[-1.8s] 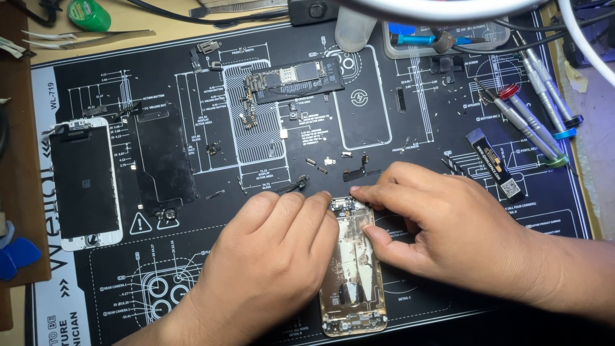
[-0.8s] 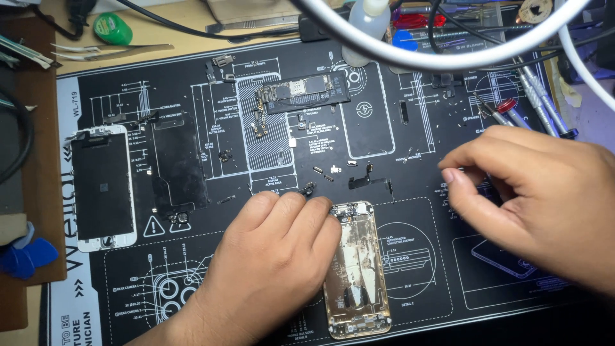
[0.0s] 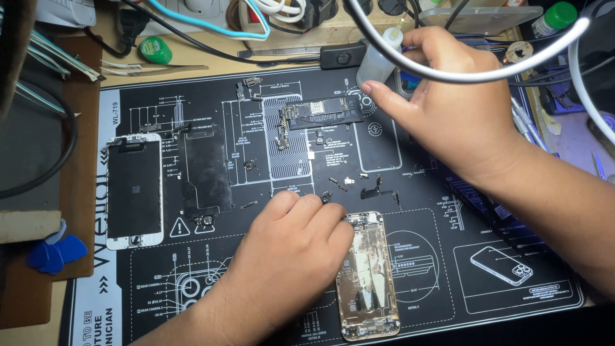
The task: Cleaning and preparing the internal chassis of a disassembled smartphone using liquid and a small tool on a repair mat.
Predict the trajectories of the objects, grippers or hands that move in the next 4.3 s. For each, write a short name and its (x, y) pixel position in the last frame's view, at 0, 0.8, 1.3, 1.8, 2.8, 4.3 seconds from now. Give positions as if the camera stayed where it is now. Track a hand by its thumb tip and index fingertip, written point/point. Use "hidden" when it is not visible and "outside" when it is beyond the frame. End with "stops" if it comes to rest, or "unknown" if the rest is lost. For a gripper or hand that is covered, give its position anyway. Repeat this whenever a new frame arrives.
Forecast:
gold smartphone chassis: (366, 276) (361, 279) (359, 281) (362, 268) (372, 260) (374, 260)
translucent squeeze bottle: (379, 61) (440, 188) (448, 185) (421, 245) (385, 250) (380, 253)
left hand: (325, 221)/(326, 248) (320, 264)/(348, 217) (338, 295)/(377, 249) (361, 323)/(360, 207) (321, 296)/(312, 251) (321, 296)/(314, 251)
right hand: (370, 89)/(406, 42) (453, 205)/(430, 164) (467, 205)/(429, 166) (428, 262)/(400, 229) (395, 266)/(363, 246) (395, 282)/(363, 247)

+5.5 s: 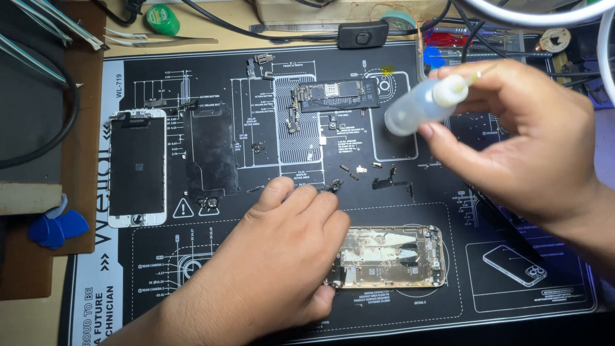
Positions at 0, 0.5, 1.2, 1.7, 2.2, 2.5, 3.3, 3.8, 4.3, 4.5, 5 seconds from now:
gold smartphone chassis: (384, 257) (384, 258) (386, 256) (388, 257) (381, 262) (379, 265) (378, 267) (376, 268) (376, 266) stops
translucent squeeze bottle: (424, 106) (403, 43) (401, 54) stops
left hand: (326, 286)/(322, 243) (328, 290)/(321, 242) (353, 263)/(320, 261) (341, 268)/(315, 277) (345, 282)/(317, 285) (327, 271)/(315, 293) (307, 268)/(312, 288) (320, 270)/(307, 283) (330, 274)/(310, 279) (338, 278)/(313, 266) (309, 257)/(321, 282)
right hand: (425, 121)/(440, 83) (406, 55)/(415, 24) (388, 302)/(380, 215) (393, 288)/(375, 213) (383, 296)/(382, 224) (379, 297)/(383, 228) (378, 301)/(388, 231) (378, 300)/(390, 229) (382, 298)/(390, 228) (381, 297)/(390, 228) (374, 298)/(382, 222)

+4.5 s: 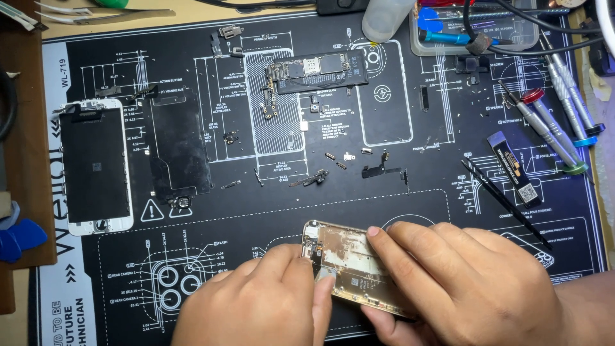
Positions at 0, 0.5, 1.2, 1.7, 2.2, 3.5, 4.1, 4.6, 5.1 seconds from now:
gold smartphone chassis: (366, 269) (363, 266) (356, 254) (357, 254) (362, 258) stops
thin black pry tool: (505, 202) (505, 202) (505, 202) (505, 202) (505, 202) (488, 178) (382, 301) (340, 300) (326, 294)
left hand: (326, 280)/(299, 266) (289, 262)/(304, 289) (290, 255)/(304, 279) (326, 259)/(301, 275) (272, 270)/(288, 251) (308, 300)/(291, 253) (302, 311)/(297, 253) (302, 296)/(294, 262) (299, 287)/(295, 264)
right hand: (369, 311)/(379, 229) (362, 309)/(370, 220) (349, 293)/(357, 218) (351, 291)/(356, 218) (367, 294)/(351, 220) (493, 190)/(511, 188) outside/(460, 337) outside/(381, 338) (371, 330)/(360, 321)

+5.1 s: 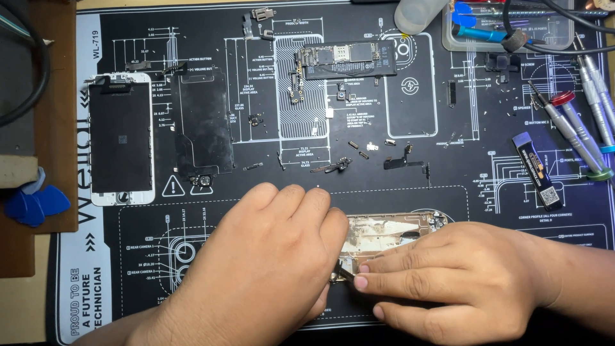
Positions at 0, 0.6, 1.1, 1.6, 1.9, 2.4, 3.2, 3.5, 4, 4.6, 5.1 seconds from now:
left hand: (317, 271)/(316, 246) (316, 262)/(317, 242) (319, 266)/(317, 237) (317, 258)/(318, 237) (320, 258)/(324, 225) (320, 254)/(329, 216) (320, 246)/(330, 218) (318, 248)/(330, 218) (323, 238)/(334, 213) (322, 236)/(332, 217) (318, 271)/(327, 218)
right hand: (393, 314)/(381, 305) (414, 311)/(375, 300) (418, 311)/(372, 295) (421, 302)/(372, 293) (417, 317)/(369, 297) (416, 305)/(372, 296) (417, 309)/(370, 298) (411, 308)/(366, 297) (411, 320)/(366, 296) (408, 304)/(365, 292) (414, 314)/(363, 295)

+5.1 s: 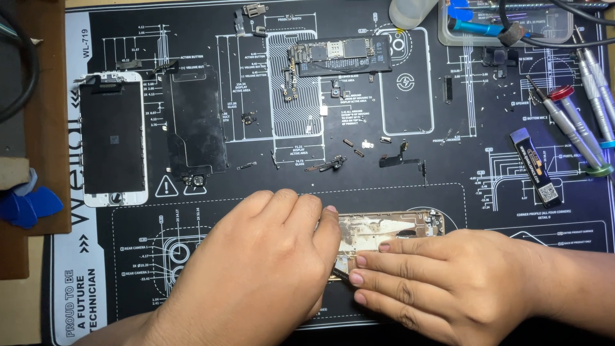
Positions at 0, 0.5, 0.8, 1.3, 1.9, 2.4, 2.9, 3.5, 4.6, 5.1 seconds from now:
left hand: (313, 270)/(321, 217) (315, 250)/(323, 216) (314, 247)/(326, 211) (316, 237)/(327, 213) (316, 234)/(326, 213) (317, 238)/(328, 211) (320, 236)/(327, 215) (317, 237)/(326, 214) stops
right hand: (408, 314)/(358, 295) (407, 316)/(358, 293) (405, 314)/(357, 296) (402, 324)/(354, 297) (397, 310)/(353, 295) (396, 319)/(350, 294) (393, 314)/(347, 295) (391, 318)/(346, 295) (380, 318)/(346, 289) (380, 317)/(345, 290)

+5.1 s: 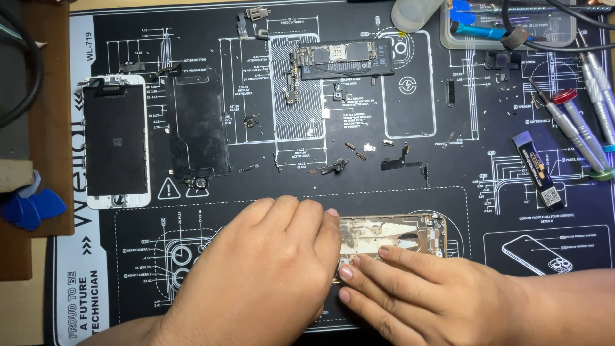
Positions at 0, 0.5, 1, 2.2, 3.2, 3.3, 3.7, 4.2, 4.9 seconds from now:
thin black pry tool: hidden hidden hidden hidden (346, 279) (345, 280) (344, 282) (368, 290) (367, 277)
left hand: (317, 243)/(329, 213) (315, 244)/(331, 212) (314, 245)/(330, 213) (314, 248)/(331, 213) (299, 270)/(318, 245) (308, 252)/(314, 257) (296, 260)/(311, 262) (289, 261)/(310, 261) (292, 255)/(308, 262)
right hand: (381, 321)/(346, 293) (387, 322)/(347, 292) (384, 321)/(349, 291) (371, 322)/(344, 291) (386, 319)/(360, 296) (387, 316)/(362, 300) (379, 308)/(358, 294) (414, 320)/(393, 306) (433, 291)/(390, 277)

